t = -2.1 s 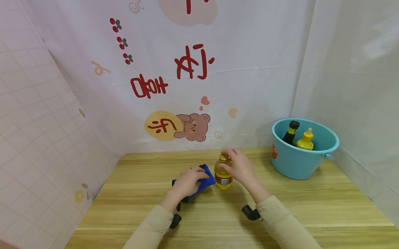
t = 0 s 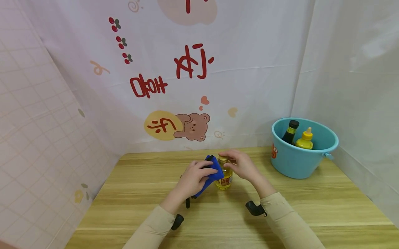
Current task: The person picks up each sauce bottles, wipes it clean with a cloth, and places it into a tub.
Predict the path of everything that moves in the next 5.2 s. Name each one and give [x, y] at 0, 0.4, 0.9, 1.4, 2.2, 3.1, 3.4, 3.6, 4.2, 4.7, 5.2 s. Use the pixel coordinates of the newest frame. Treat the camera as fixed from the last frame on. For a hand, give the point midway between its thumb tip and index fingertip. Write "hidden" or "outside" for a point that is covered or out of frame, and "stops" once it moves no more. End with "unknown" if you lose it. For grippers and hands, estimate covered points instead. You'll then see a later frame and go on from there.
blue cleaning cloth: [209, 178] [209, 178] [208, 182] [207, 187] [206, 189] [203, 170] [208, 172] [211, 172] [210, 176] [208, 183] [207, 188]
left hand: [214, 176] [214, 176] [212, 180] [212, 185] [212, 189] [207, 165] [213, 168] [216, 169] [216, 173] [212, 180] [212, 187]

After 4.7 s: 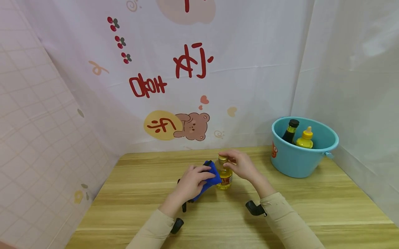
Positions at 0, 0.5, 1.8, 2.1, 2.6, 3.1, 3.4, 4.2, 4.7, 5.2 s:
blue cleaning cloth: [208, 183] [207, 188] [202, 187] [200, 183] [199, 176] [205, 171] [209, 173] [207, 178] [206, 182] [205, 188]
left hand: [212, 180] [212, 186] [207, 185] [204, 179] [203, 171] [210, 168] [214, 170] [212, 175] [210, 180] [210, 186]

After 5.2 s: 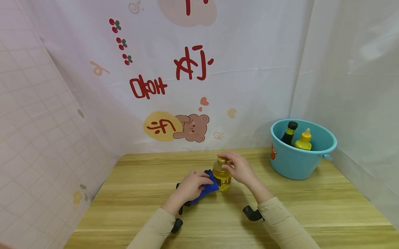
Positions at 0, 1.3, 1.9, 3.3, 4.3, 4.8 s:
blue cleaning cloth: [204, 189] [206, 171] [208, 176] [205, 190] [199, 184] [198, 179]
left hand: [209, 187] [211, 167] [214, 174] [211, 190] [204, 181] [202, 174]

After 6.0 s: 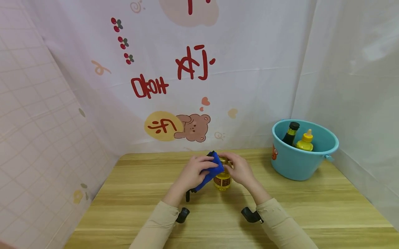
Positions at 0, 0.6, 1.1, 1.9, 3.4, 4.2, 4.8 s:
blue cleaning cloth: [209, 174] [208, 176] [205, 182] [205, 188] [208, 175] [206, 181] [205, 185]
left hand: [214, 170] [213, 173] [210, 180] [210, 187] [214, 171] [211, 178] [210, 183]

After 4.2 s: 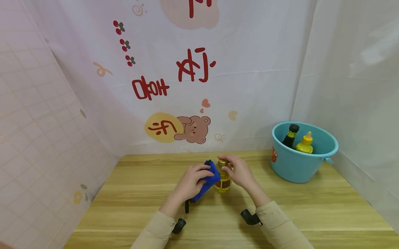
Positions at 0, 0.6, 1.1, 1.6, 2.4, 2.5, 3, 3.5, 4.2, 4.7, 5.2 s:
blue cleaning cloth: [206, 183] [205, 187] [205, 192] [198, 181] [206, 177] [205, 178] [203, 182] [202, 185] [202, 194] [200, 193] [195, 190]
left hand: [211, 180] [210, 184] [210, 190] [203, 178] [210, 174] [210, 176] [208, 180] [207, 183] [208, 192] [205, 190] [200, 187]

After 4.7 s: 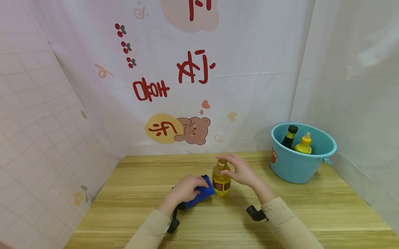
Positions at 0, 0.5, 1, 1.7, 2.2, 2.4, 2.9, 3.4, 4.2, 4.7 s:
small yellow oil bottle: [221, 178] [221, 179] [224, 179] [280, 138] [316, 126] [316, 130] [306, 140] [303, 147] [302, 149] [302, 150]
blue cleaning cloth: [200, 194] [195, 190] [192, 187] [190, 184] [177, 182] [170, 182] [166, 184] [169, 187] [170, 188] hidden
left hand: [205, 191] [200, 187] [196, 184] [194, 180] [180, 178] [174, 178] [169, 180] [172, 183] [173, 184] unknown
right hand: [220, 166] [219, 166] [226, 165] [291, 124] [331, 110] [328, 114] [309, 130] [305, 141] [304, 149] [303, 145]

